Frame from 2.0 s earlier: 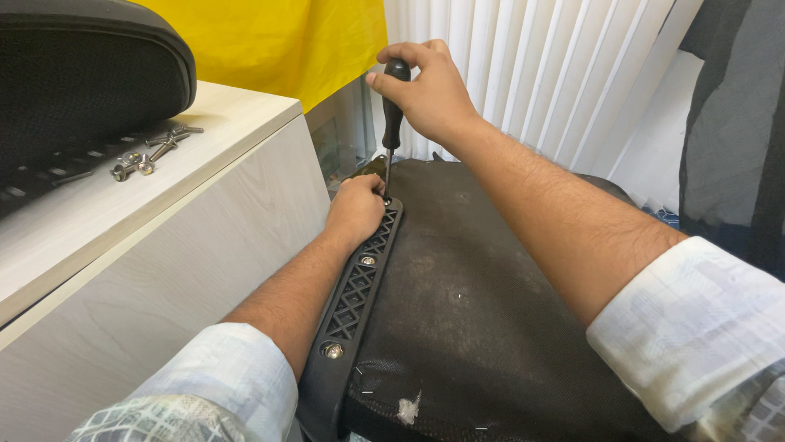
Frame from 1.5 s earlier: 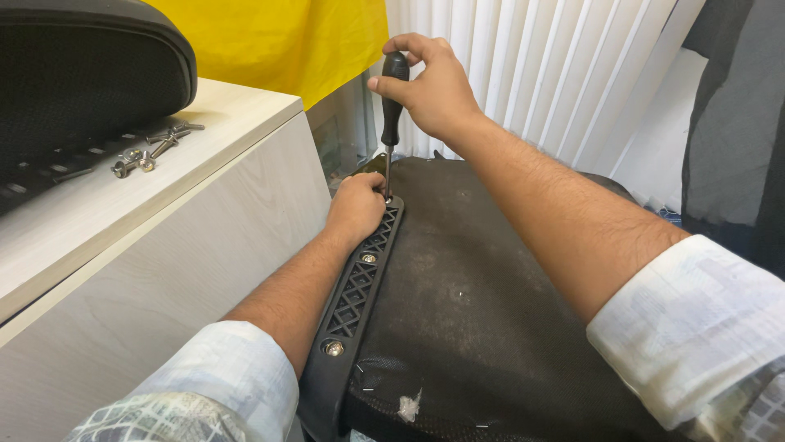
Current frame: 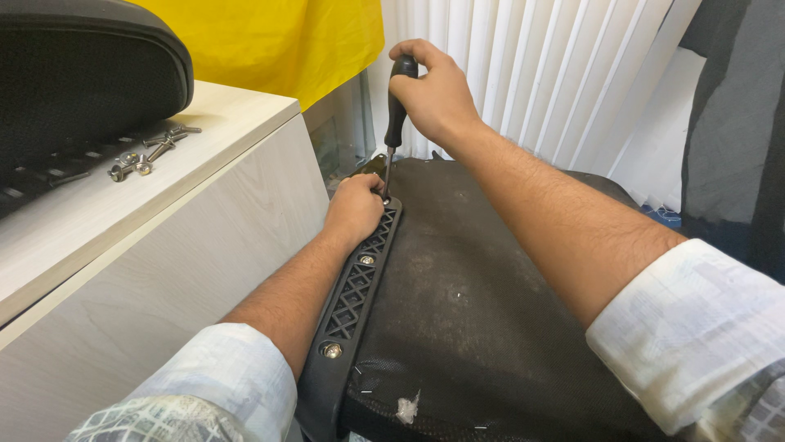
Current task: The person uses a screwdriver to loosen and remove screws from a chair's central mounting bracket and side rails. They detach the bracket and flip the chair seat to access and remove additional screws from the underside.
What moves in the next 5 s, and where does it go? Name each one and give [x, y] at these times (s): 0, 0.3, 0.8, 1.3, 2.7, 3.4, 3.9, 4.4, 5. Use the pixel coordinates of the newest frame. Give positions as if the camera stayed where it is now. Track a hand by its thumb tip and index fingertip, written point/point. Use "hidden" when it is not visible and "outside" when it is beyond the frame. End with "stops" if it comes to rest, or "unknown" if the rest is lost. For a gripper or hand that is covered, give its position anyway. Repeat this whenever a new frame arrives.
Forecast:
right hand: [398, 85]/[396, 56] [395, 87]/[399, 54] [380, 81]/[387, 55] [380, 86]/[389, 55] [392, 82]/[389, 54] [386, 84]/[390, 57] [395, 83]/[396, 61] [398, 88]/[393, 58] [396, 90]/[395, 58]

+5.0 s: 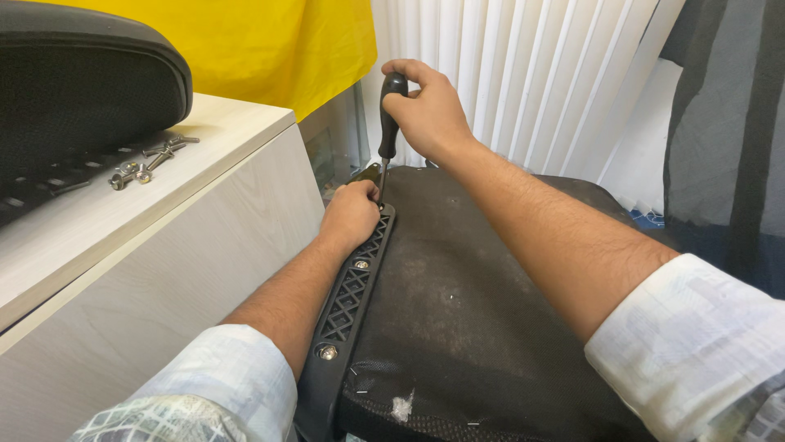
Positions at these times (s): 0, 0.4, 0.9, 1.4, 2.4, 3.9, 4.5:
right hand: [389, 101]/[388, 70] [384, 101]/[382, 65] [386, 95]/[387, 64] [384, 100]/[383, 67] [386, 98]/[394, 66] [380, 100]/[383, 78] [373, 98]/[380, 75]

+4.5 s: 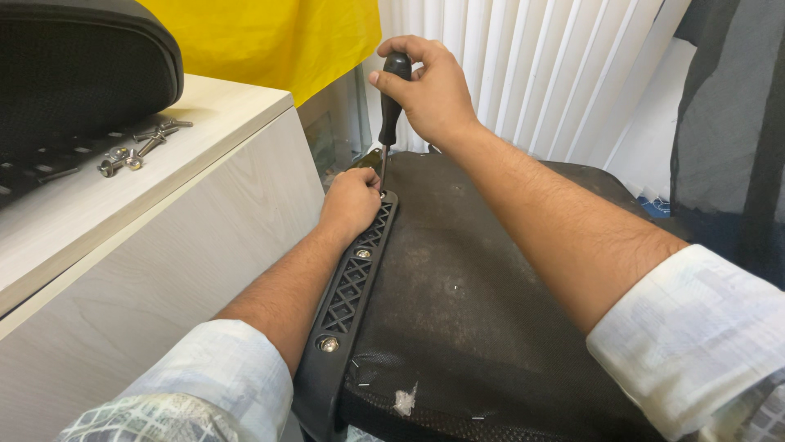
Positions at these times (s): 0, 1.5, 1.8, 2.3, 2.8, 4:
right hand: [375, 80]/[383, 56] [390, 77]/[387, 59] stops

